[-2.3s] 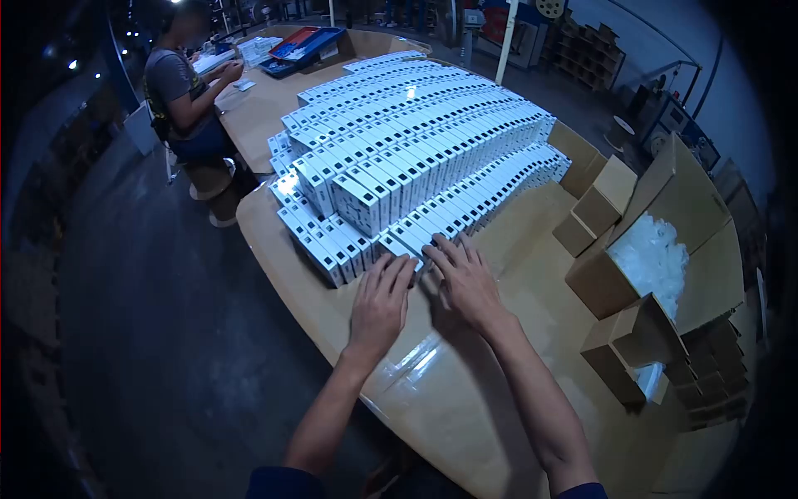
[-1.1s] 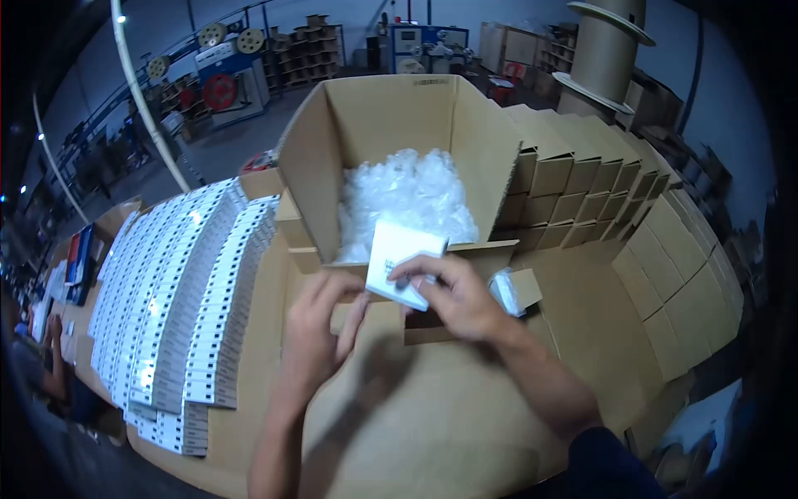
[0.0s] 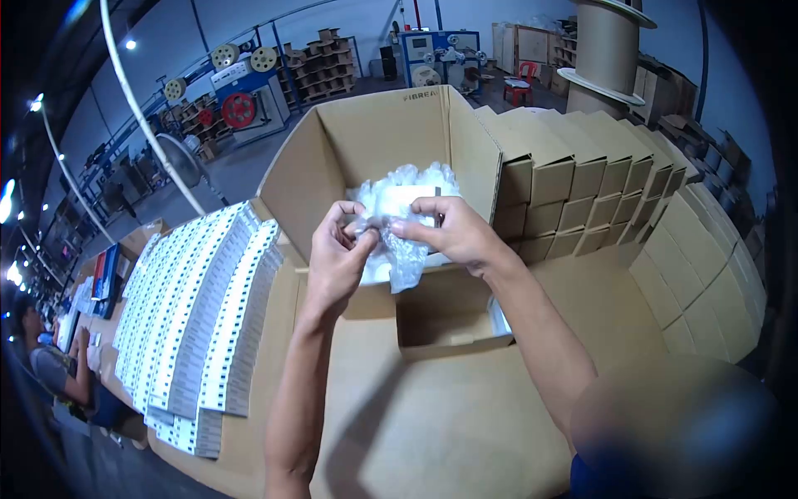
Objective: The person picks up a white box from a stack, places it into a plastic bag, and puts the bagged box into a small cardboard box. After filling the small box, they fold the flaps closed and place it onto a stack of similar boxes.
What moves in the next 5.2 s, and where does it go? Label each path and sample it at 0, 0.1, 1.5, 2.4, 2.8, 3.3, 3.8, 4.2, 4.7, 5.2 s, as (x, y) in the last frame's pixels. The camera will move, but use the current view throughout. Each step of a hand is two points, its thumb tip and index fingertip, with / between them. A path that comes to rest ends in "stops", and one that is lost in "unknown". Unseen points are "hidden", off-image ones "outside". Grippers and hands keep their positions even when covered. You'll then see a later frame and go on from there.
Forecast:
white box with logo: (407, 212) (410, 225) (472, 452) (482, 460) (480, 458) (496, 442) (516, 426) (463, 464) (461, 460) (471, 456)
clear plastic bag: (397, 253) (399, 277) (433, 486) (453, 495) (445, 488) (454, 450) (455, 470) stops
left hand: (376, 235)/(369, 217) (371, 258)/(363, 238) (392, 471)/(385, 461) (455, 473)/(457, 456) (426, 456)/(414, 425) (422, 467)/(412, 451) (458, 479)/(444, 459) stops
right hand: (393, 226)/(393, 227) (399, 244)/(402, 246) (461, 472)/(465, 465) (469, 485)/(477, 473) (470, 481)/(478, 474) (484, 459)/(479, 462) (524, 439)/(535, 406) (482, 466)/(501, 444) (484, 459)/(504, 437) (486, 449)/(504, 430)

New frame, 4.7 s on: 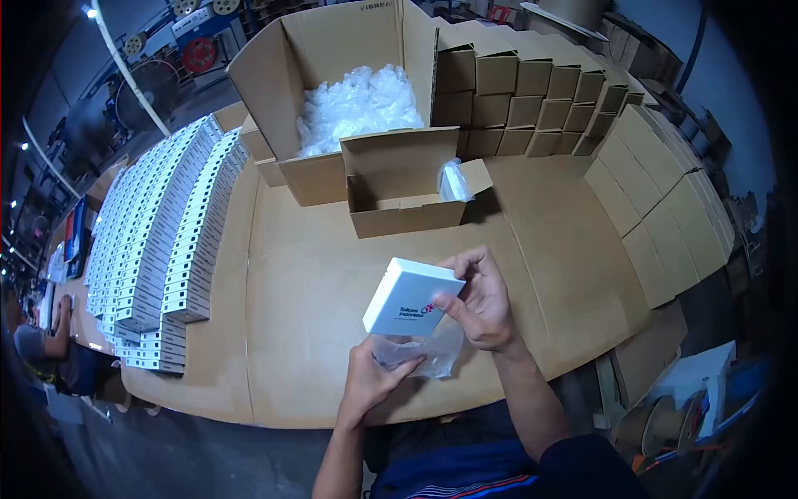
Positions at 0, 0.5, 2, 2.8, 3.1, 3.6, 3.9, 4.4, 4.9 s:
white box with logo: (411, 301) (424, 305) (407, 326) (413, 326) (412, 329) (419, 324) (420, 333) (413, 296) (448, 168)
clear plastic bag: (419, 351) (416, 351) (407, 320) (413, 324) (411, 327) (414, 322) (418, 333) (406, 295) (446, 162)
left hand: (421, 358)/(407, 338) (418, 356)/(405, 333) (362, 322)/(361, 292) (381, 319)/(394, 320) (373, 314)/(385, 324) (402, 340)/(380, 310) (409, 347)/(403, 323) (401, 309)/(384, 271) (378, 253)/(365, 208)
right hand: (436, 299)/(455, 272) (439, 296)/(456, 273) (425, 329)/(429, 299) (453, 312)/(445, 294) (430, 342)/(424, 322) (432, 336)/(429, 316) (437, 341)/(430, 321) (446, 310)/(443, 297) (453, 183)/(458, 172)

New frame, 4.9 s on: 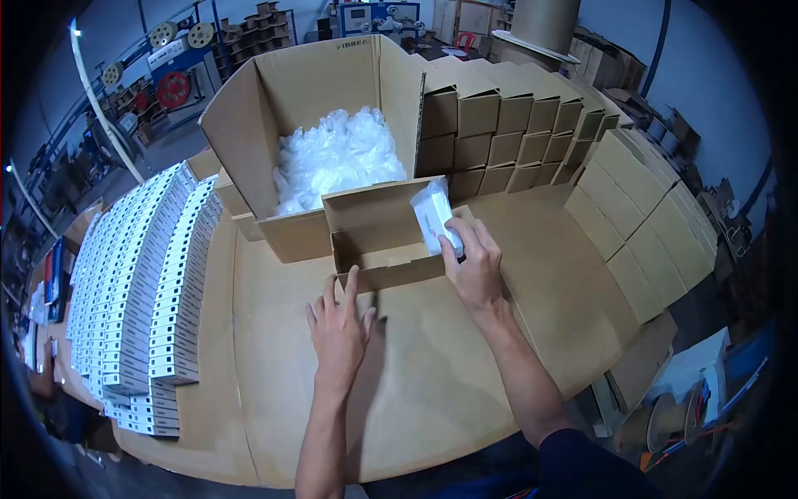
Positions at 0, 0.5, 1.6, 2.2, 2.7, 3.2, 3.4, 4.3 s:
white box with logo: (436, 222) (431, 230) (429, 236) stops
clear plastic bag: (434, 216) (430, 227) (428, 234) stops
white box with logo: (173, 378) (173, 378) (173, 378) (175, 388) (189, 390) (350, 151) (368, 111) (350, 116)
left hand: (369, 313)/(354, 269) (371, 314)/(350, 272) (210, 398)/(178, 380) (182, 403)/(169, 389) (201, 419)/(187, 406) (296, 199)/(292, 185) (335, 192)/(340, 181) (314, 115)/(301, 115)
right hand: (444, 239)/(450, 229) (431, 242)/(437, 237) (255, 349)/(227, 319) (199, 368)/(171, 357) (205, 382)/(190, 348) (346, 162)/(331, 160) (358, 125)/(349, 120) (331, 121)/(334, 121)

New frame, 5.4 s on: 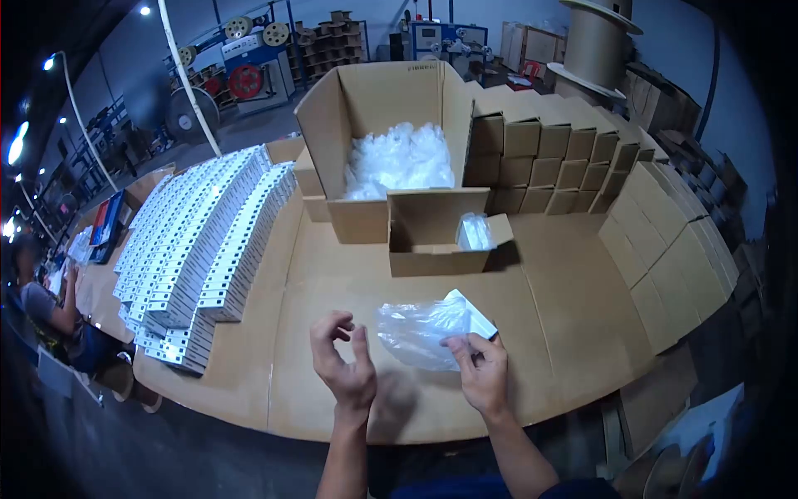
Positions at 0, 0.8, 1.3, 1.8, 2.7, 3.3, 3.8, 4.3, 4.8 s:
white box with logo: (466, 319) (482, 358) (485, 357) (502, 324) (440, 344) (434, 327) (441, 338) (416, 346) (431, 355)
clear plastic bag: (423, 333) (437, 352) (438, 356) (435, 380) (437, 378) (430, 378) (429, 378) (416, 377) (430, 354)
left hand: (358, 322)/(342, 314) (372, 345)/(363, 335) (437, 374)/(421, 353) (438, 393)/(426, 370) (444, 388)/(419, 354) (440, 392)/(422, 363) (439, 390)/(421, 361) (392, 364)/(406, 360) (391, 357)/(404, 338)
right hand: (448, 343)/(445, 342) (463, 374)/(463, 375) (463, 373)/(467, 375) (511, 336)/(531, 308) (463, 343)/(448, 339) (458, 324)/(470, 311) (459, 324)/(468, 310) (453, 350)/(449, 336) (457, 346)/(456, 341)

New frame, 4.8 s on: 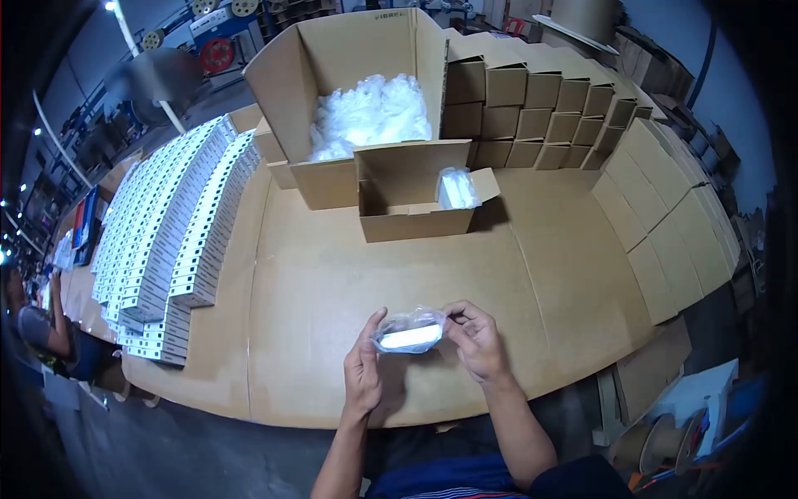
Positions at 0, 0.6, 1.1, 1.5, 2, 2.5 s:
clear plastic bag: (409, 332) (413, 330) (411, 335) (406, 336) (412, 331) (417, 346)
left hand: (365, 338)/(380, 314) (386, 332)/(382, 303) (384, 327)/(399, 327) (371, 324)/(385, 333) (375, 333)/(367, 320) (407, 357)/(398, 337)
right hand: (440, 321)/(438, 316) (434, 329)/(435, 310) (445, 325)/(440, 323) (429, 348)/(429, 328) (438, 344)/(439, 323) (440, 347)/(438, 329)

